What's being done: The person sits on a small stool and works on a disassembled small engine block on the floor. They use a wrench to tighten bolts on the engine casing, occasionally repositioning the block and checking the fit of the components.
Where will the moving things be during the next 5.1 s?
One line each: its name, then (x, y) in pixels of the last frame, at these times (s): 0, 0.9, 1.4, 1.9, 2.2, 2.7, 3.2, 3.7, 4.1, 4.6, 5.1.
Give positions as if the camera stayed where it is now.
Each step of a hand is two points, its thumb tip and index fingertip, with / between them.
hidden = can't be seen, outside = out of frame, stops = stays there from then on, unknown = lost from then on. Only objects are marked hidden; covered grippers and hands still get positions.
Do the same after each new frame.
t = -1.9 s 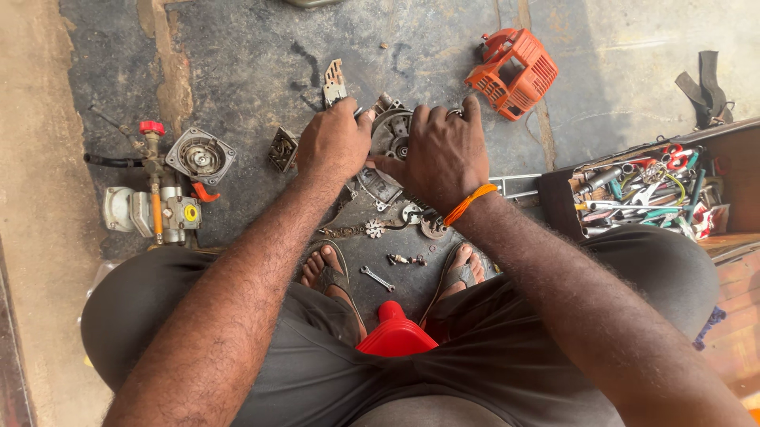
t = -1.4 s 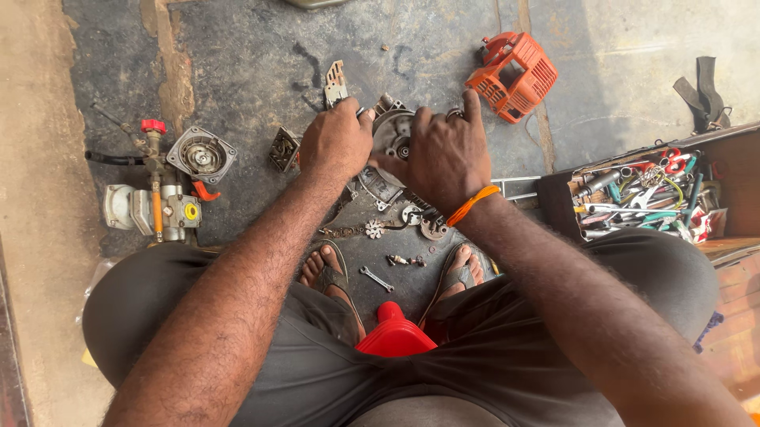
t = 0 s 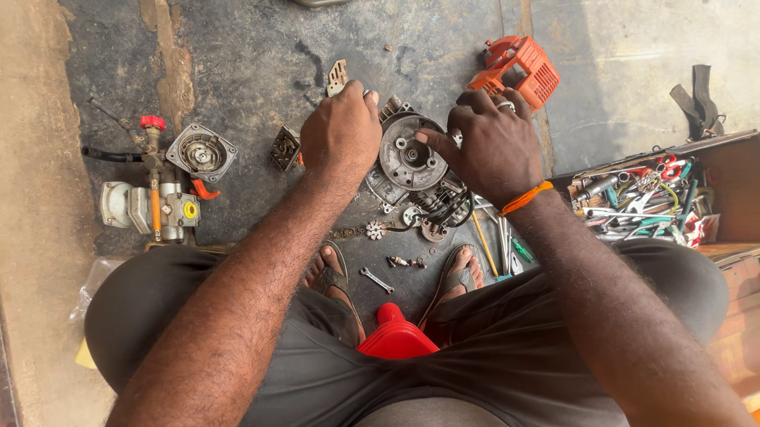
small metal engine block with flywheel: (419, 163) (432, 172) (432, 172) (424, 163) stops
small L-shaped hex wrench: (366, 94) (451, 108) (471, 106) (456, 182) (451, 179) (450, 182) (450, 185) (446, 185) (451, 191) stops
left hand: (374, 97)/(362, 108) (475, 104)/(466, 145) (455, 115)/(430, 109) (407, 207)/(428, 113) (417, 208)/(428, 111) (426, 209)/(431, 111) (428, 208)/(429, 112) (430, 206)/(431, 111) (430, 203)/(428, 109) stops
right hand: (419, 143)/(455, 130) (464, 140)/(478, 110) (485, 128)/(488, 101) (460, 190)/(457, 179) (458, 188)/(455, 178) (457, 191)/(454, 181) (460, 191)/(455, 183) (456, 194)/(453, 182) (454, 193)/(476, 199) (452, 194)/(476, 207) (452, 198)/(470, 198)

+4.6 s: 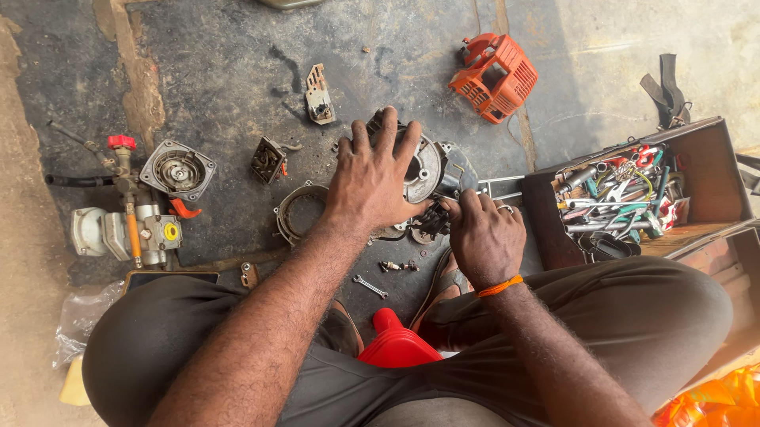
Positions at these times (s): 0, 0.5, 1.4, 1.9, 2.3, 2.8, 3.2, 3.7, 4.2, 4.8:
small L-shaped hex wrench: (443, 199) (444, 199) (466, 193) (463, 193) (460, 196) (458, 194) (465, 197) (463, 197) (459, 201) (473, 199)
left hand: (423, 209)/(412, 121) (422, 210)/(413, 120) (430, 215)/(413, 121) (435, 213)/(422, 123) (437, 212)/(421, 122) (437, 209)/(422, 119) (442, 215)/(424, 128) (445, 212)/(424, 135) (444, 212)/(423, 137) (444, 212)/(430, 130)
right hand: (445, 202)/(468, 213) (446, 207)/(463, 206) (475, 200)/(473, 191) (470, 203)/(467, 192) (470, 208)/(465, 199) (476, 205)/(466, 191) (465, 205)/(476, 185) (464, 200)/(486, 190) (459, 210)/(467, 212) (482, 205)/(480, 196)

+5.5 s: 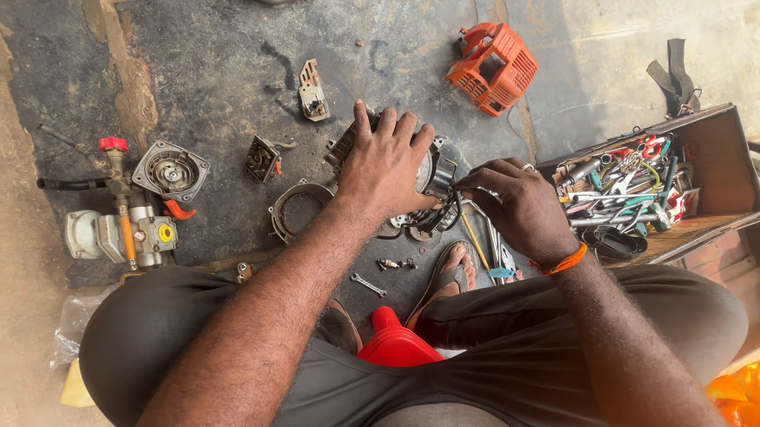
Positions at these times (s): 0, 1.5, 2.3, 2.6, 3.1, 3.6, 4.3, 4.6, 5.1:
right hand: (464, 196)/(462, 189) (468, 195)/(472, 160) (454, 199)/(477, 206) (463, 207)/(467, 195) (472, 199)/(467, 186) (465, 199)/(464, 188) (460, 201)/(460, 190) (462, 199)/(455, 189) (457, 201)/(468, 171)

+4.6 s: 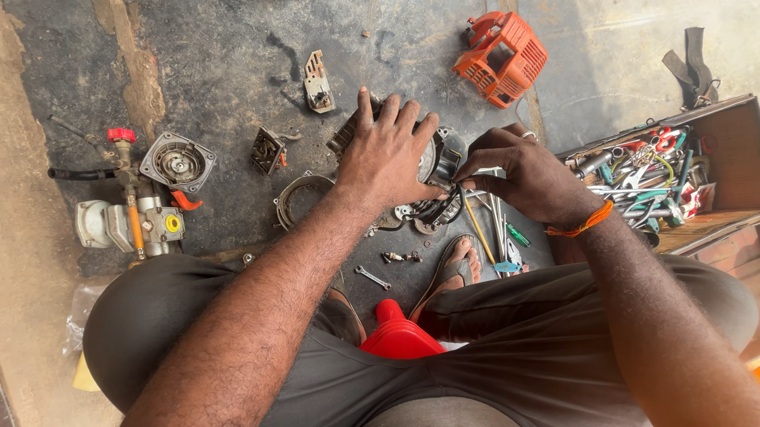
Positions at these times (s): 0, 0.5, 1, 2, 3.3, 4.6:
small L-shaped hex wrench: (458, 180) (464, 176) (467, 180) (460, 169) (400, 243) (411, 244)
left hand: (440, 202)/(427, 114) (440, 202)/(427, 114) (441, 199)/(424, 116) (417, 202)/(424, 104) (413, 196)/(399, 103) (381, 175)/(411, 107)
right hand: (466, 189)/(459, 178) (461, 191)/(473, 161) (462, 189)/(482, 165) (489, 186)/(465, 164) (393, 276)/(399, 250) (436, 187)/(447, 128)

